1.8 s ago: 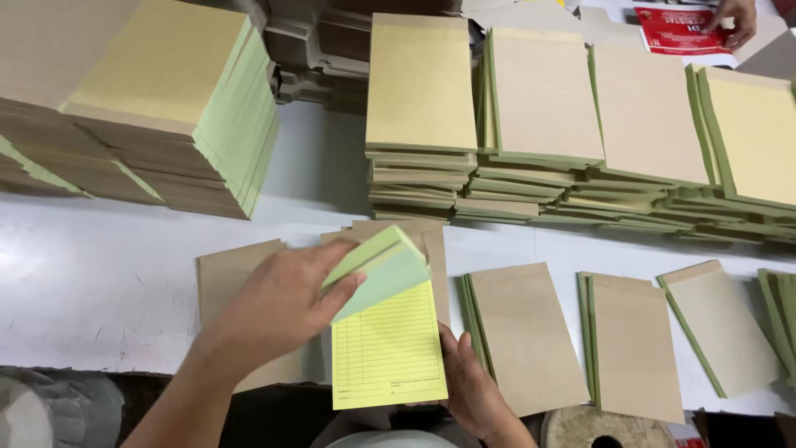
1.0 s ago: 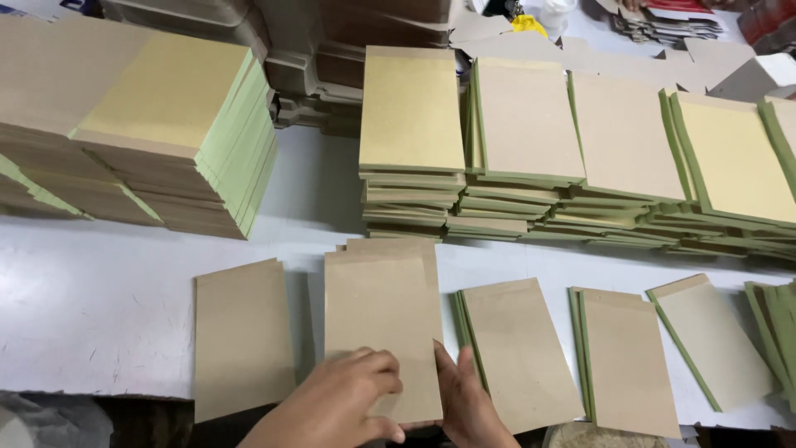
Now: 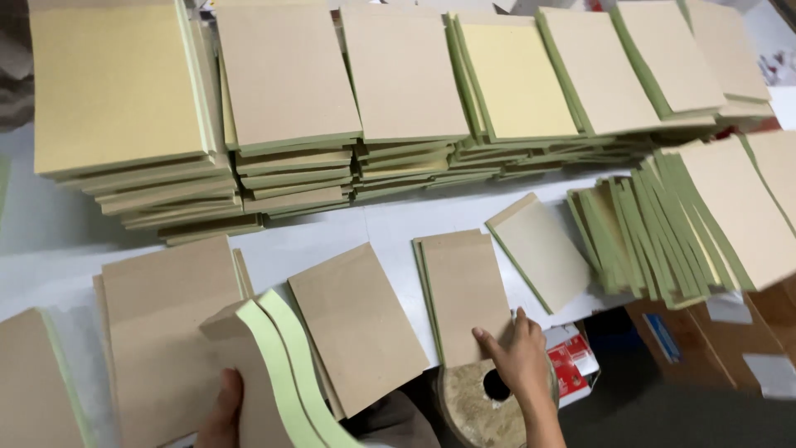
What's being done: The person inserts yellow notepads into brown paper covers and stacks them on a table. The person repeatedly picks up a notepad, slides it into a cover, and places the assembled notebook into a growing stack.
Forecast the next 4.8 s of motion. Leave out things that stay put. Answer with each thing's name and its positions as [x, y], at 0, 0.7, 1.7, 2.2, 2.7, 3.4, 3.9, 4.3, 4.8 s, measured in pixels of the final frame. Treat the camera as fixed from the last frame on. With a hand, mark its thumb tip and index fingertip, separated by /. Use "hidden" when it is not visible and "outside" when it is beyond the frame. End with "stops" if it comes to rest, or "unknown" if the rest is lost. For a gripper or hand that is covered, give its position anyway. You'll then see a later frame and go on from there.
pair of brown-covered notepads: [280, 380] [354, 352] [358, 350] [359, 350] [352, 336] [339, 329] [330, 331] [346, 333] [362, 344]
brown-covered notepad with green edges: [466, 296] [523, 285] [553, 289] [553, 289] [563, 274] [576, 279] [573, 277] [556, 283] [570, 268]
brown-covered notepad with green edges: hidden [464, 285] [487, 283] [479, 282] [483, 290] stops
left hand: [234, 365]/[270, 349] [348, 312]/[375, 299] [361, 315]/[381, 301] [348, 314]/[377, 300] [359, 324]/[378, 304] [340, 322]/[373, 307] [324, 321]/[365, 311] [341, 320]/[371, 305] [349, 307]/[377, 298]
right hand: [473, 328]/[521, 307] [561, 304]/[570, 301] [545, 206]/[547, 197] [531, 266]/[526, 258] [573, 316]/[607, 307] [637, 229]/[649, 217] [644, 206]/[649, 198] [584, 311]/[603, 307] [605, 305]/[598, 310]

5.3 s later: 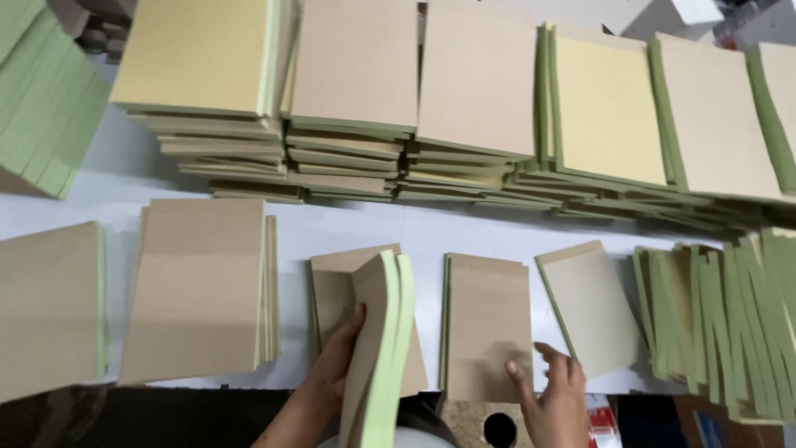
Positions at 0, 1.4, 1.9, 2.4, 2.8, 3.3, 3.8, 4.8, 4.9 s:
pair of brown-covered notepads: [377, 355] hidden outside outside outside outside outside outside outside
brown-covered notepad with green edges: [489, 327] hidden [453, 317] stops
brown-covered notepad with green edges: [197, 289] [197, 289] [197, 289] [75, 295] outside [82, 271] [172, 269] stops
left hand: [358, 303]/[394, 311] [268, 375]/[273, 302] outside outside outside outside outside [183, 370]/[195, 335] [188, 372]/[192, 337]

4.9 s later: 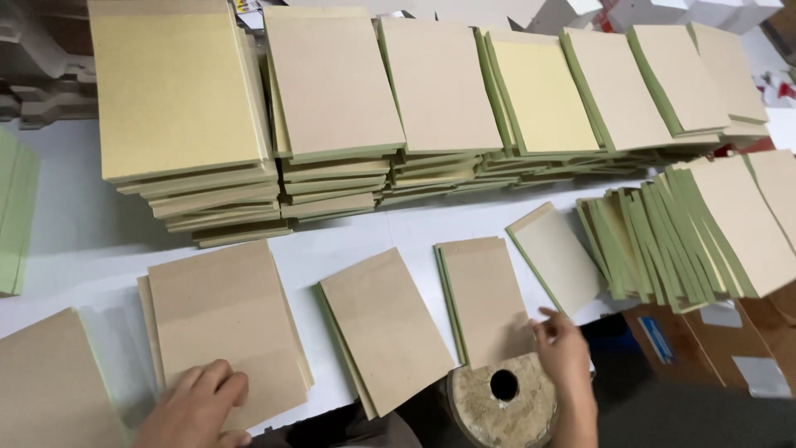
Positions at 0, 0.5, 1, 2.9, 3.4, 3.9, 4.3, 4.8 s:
brown-covered notepad with green edges: [226, 336] [215, 343] [229, 333] [405, 318] [406, 313] [406, 306] [217, 391] [201, 372]
left hand: [248, 440]/[238, 404] [175, 353]/[164, 345] [242, 414]/[220, 406] outside/[207, 426] [126, 423]/[124, 401] outside/[4, 407] [159, 400]/[176, 356] [198, 401]/[224, 361]
right hand: [531, 320]/[543, 307] [515, 258]/[526, 248] [302, 333]/[294, 336] [426, 352]/[436, 332] unknown

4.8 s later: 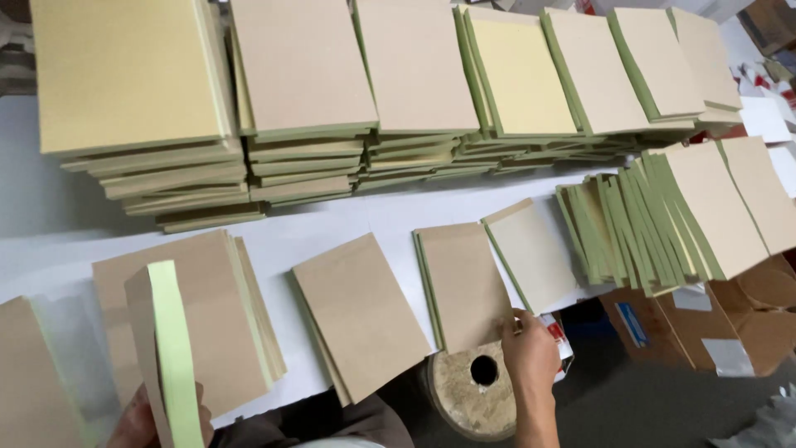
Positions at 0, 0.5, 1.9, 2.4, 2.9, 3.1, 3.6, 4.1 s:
brown-covered notepad with green edges: [466, 286] [461, 288] [432, 287] [432, 287] [447, 280] [453, 285] [461, 287] [575, 308]
brown-covered notepad with green edges: [168, 361] [186, 367] outside outside [118, 410] [167, 403] [349, 362] [464, 288]
left hand: [163, 390]/[192, 350] [182, 405]/[187, 340] outside outside/[21, 409] [131, 396]/[163, 385] [171, 395]/[200, 374] [286, 341]/[310, 316] [414, 271]/[401, 258]
right hand: [504, 321]/[518, 304] [514, 191]/[515, 185] [200, 350]/[238, 297] [366, 298]/[388, 274] [446, 311]/[483, 299] [456, 315]/[489, 308] [474, 311]/[481, 294] [576, 342]/[590, 317]

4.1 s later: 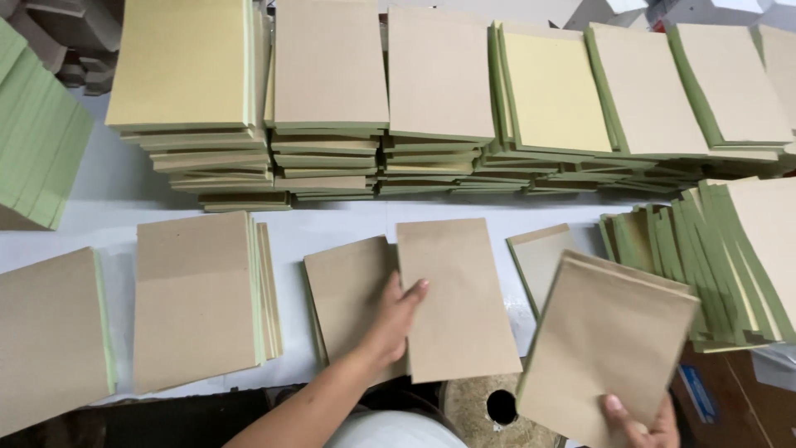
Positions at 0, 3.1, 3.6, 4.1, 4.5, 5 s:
brown-covered notepad with green edges: [607, 355] hidden [250, 323] outside [13, 337] outside
brown-covered notepad with green edges: [456, 299] [424, 279] stops
left hand: [424, 283]/[417, 270] outside [127, 326]/[124, 290] outside outside outside

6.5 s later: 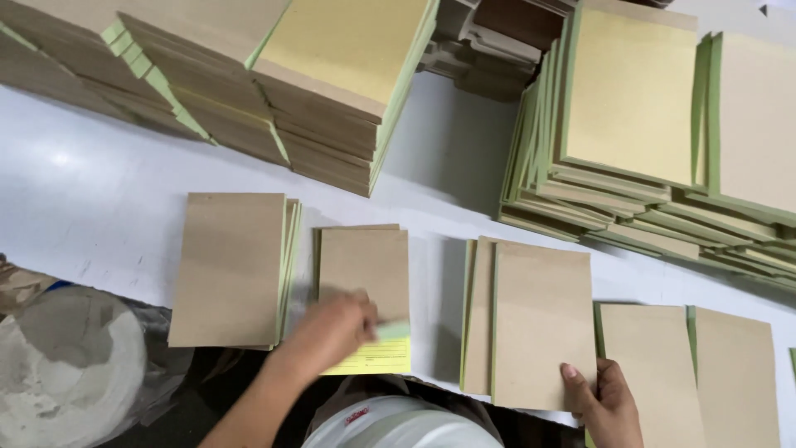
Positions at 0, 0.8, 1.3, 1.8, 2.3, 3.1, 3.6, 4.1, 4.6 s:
brown-covered notepad with green edges: [544, 326] [553, 333] [570, 353] outside outside outside outside [795, 414] [531, 338]
brown-covered notepad with green edges: [647, 377] [647, 377] [647, 377] [647, 377] outside [653, 383] stops
brown-covered notepad with green edges: hidden hidden [476, 300] [476, 300] [476, 300] [476, 300] [504, 317] [491, 310] [497, 244]
left hand: [371, 337]/[368, 327] [397, 340]/[390, 326] [523, 440]/[521, 414] outside/[635, 435] [720, 308]/[700, 298] [611, 442]/[610, 419] [568, 283]/[558, 276] [540, 274]/[530, 258] [480, 264]/[498, 245]
right hand: [568, 366]/[579, 367] [574, 370]/[588, 367] [586, 393]/[597, 388] outside outside outside outside outside [553, 380]/[560, 370]

